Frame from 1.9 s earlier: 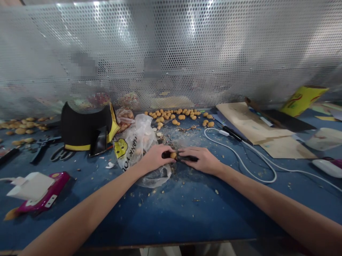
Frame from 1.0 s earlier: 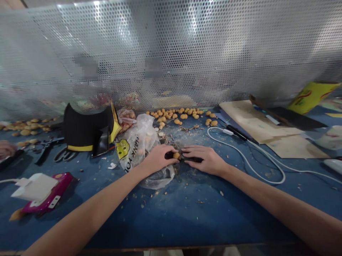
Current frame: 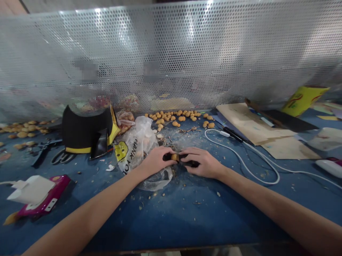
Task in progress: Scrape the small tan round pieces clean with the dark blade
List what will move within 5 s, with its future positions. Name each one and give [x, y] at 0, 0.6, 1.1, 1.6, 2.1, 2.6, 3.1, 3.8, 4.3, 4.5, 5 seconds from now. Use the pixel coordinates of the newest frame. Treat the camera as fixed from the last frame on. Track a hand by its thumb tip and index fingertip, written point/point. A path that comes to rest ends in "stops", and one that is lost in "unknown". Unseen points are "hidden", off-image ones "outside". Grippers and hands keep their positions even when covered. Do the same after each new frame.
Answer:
dark flat blade: [184, 160] [185, 159] [183, 159] [183, 159] [183, 159] [184, 160] [184, 159] [184, 159] [185, 158] [185, 158] [193, 146]
right hand: [187, 165]/[182, 163] [187, 164]/[181, 161] [187, 164]/[181, 162] [187, 164]/[180, 162] [187, 164]/[180, 161] [186, 165]/[181, 161] [186, 164]/[181, 161] [187, 163]/[181, 159] [186, 164]/[181, 160] [187, 163]/[182, 160] [192, 147]/[188, 144]

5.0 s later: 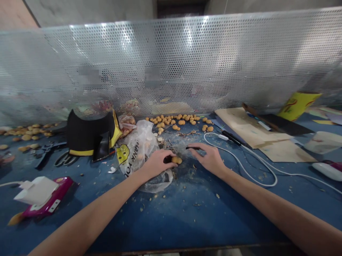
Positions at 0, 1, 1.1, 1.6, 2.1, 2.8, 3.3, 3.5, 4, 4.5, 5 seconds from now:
small tan round piece: [176, 160] [174, 152] [174, 152] hidden hidden [171, 153] [173, 153] stops
dark flat blade: [192, 149] [193, 143] [193, 144] [170, 163] [166, 155] [185, 148] [183, 149] [183, 150] [185, 155] [184, 157] [182, 157]
left hand: [178, 165]/[176, 159] [173, 156]/[172, 151] [173, 156]/[171, 152] [171, 164]/[174, 155] [171, 159]/[170, 156] [172, 156]/[170, 151] [176, 159]/[171, 151] [176, 159]/[172, 152] [178, 161]/[173, 155] [177, 164]/[173, 156] [176, 159]/[173, 153]
right hand: [192, 150]/[188, 147] [196, 144]/[193, 139] [196, 145]/[193, 137] [178, 167]/[162, 156] [172, 156]/[160, 146] [188, 148]/[183, 146] [183, 151]/[180, 148] [183, 151]/[179, 149] [185, 156]/[178, 154] [182, 160]/[178, 158] [182, 161]/[176, 154]

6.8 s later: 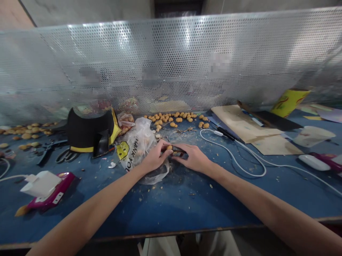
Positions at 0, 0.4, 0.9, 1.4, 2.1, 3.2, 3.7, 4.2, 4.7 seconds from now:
dark flat blade: [178, 150] [181, 148] [181, 148] [173, 146] [172, 145] [171, 144] [173, 144] stops
right hand: [174, 157]/[170, 146] [177, 153]/[172, 145] [178, 152]/[173, 144] [180, 151]/[171, 140] [178, 150]/[170, 137] [178, 150]/[170, 139] [178, 147]/[171, 141] [179, 149]/[171, 141] [178, 146]/[171, 144]

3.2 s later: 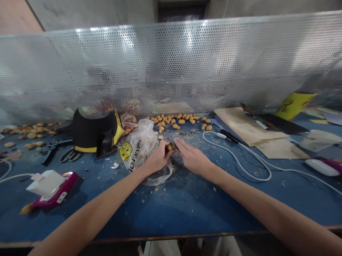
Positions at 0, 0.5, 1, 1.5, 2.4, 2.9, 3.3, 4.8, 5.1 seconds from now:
dark flat blade: [174, 145] [176, 146] [176, 146] [178, 146] [181, 148] [180, 148] [179, 148] [186, 144] [186, 146]
left hand: [172, 151]/[170, 147] [172, 152]/[171, 147] [173, 152]/[171, 147] [174, 153]/[172, 149] [174, 152]/[173, 149] [173, 153]/[174, 150] [173, 154]/[173, 152] [173, 151]/[175, 145] [178, 156]/[176, 149]
right hand: [182, 152]/[173, 141] [181, 149]/[174, 143] [182, 151]/[174, 142] [181, 148]/[174, 146] [183, 146]/[184, 154] [182, 148]/[176, 148] [182, 150]/[175, 143] [189, 141]/[190, 148] [189, 143]/[185, 142]

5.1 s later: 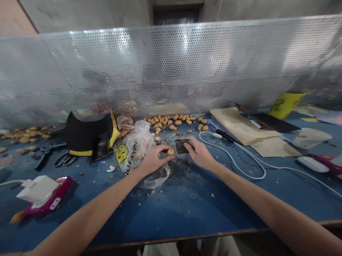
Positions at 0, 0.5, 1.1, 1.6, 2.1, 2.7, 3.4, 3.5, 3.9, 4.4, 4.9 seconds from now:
dark flat blade: [182, 146] [177, 152] [176, 154] [175, 151] [174, 151] [174, 151] [178, 150] [182, 149] [184, 147] [185, 146] [184, 149]
left hand: [174, 157]/[172, 150] [175, 159]/[169, 156] [174, 157]/[167, 156] [171, 155]/[166, 154] [171, 154]/[166, 153] [171, 154]/[166, 152] [172, 155]/[167, 151] [171, 155]/[168, 151] [173, 156]/[172, 151] [177, 157]/[174, 153] [173, 155]/[169, 152]
right hand: [185, 144]/[181, 143] [177, 153]/[173, 151] [177, 155]/[169, 150] [176, 154]/[169, 148] [177, 154]/[171, 149] [176, 154]/[171, 151] [184, 149]/[177, 142] [186, 147]/[181, 135] [189, 145]/[185, 131] stops

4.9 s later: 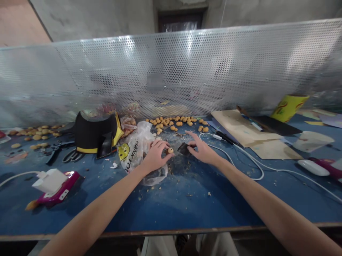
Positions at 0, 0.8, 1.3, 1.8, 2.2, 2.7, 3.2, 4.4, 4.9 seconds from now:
small tan round piece: [170, 150] [174, 155] [174, 156] [171, 149] [170, 148] [168, 146] [171, 148] [167, 147] [167, 146]
dark flat blade: [183, 149] [182, 152] [183, 154] [180, 147] [178, 149] [176, 147] [177, 146] [174, 148] [174, 145]
left hand: [173, 155]/[169, 152] [176, 160]/[173, 155] [177, 160]/[174, 155] [173, 152]/[171, 147] [172, 151]/[169, 147] [168, 148]/[168, 149] [171, 153]/[169, 151] [170, 146]/[173, 146] [173, 147]/[172, 148]
right hand: [188, 147]/[185, 132] [186, 149]/[182, 148] [182, 153]/[183, 153] [180, 146]/[179, 141] [178, 147]/[176, 148] [179, 149]/[174, 144] [175, 154]/[173, 150] [175, 154]/[173, 139] [175, 152]/[170, 142]

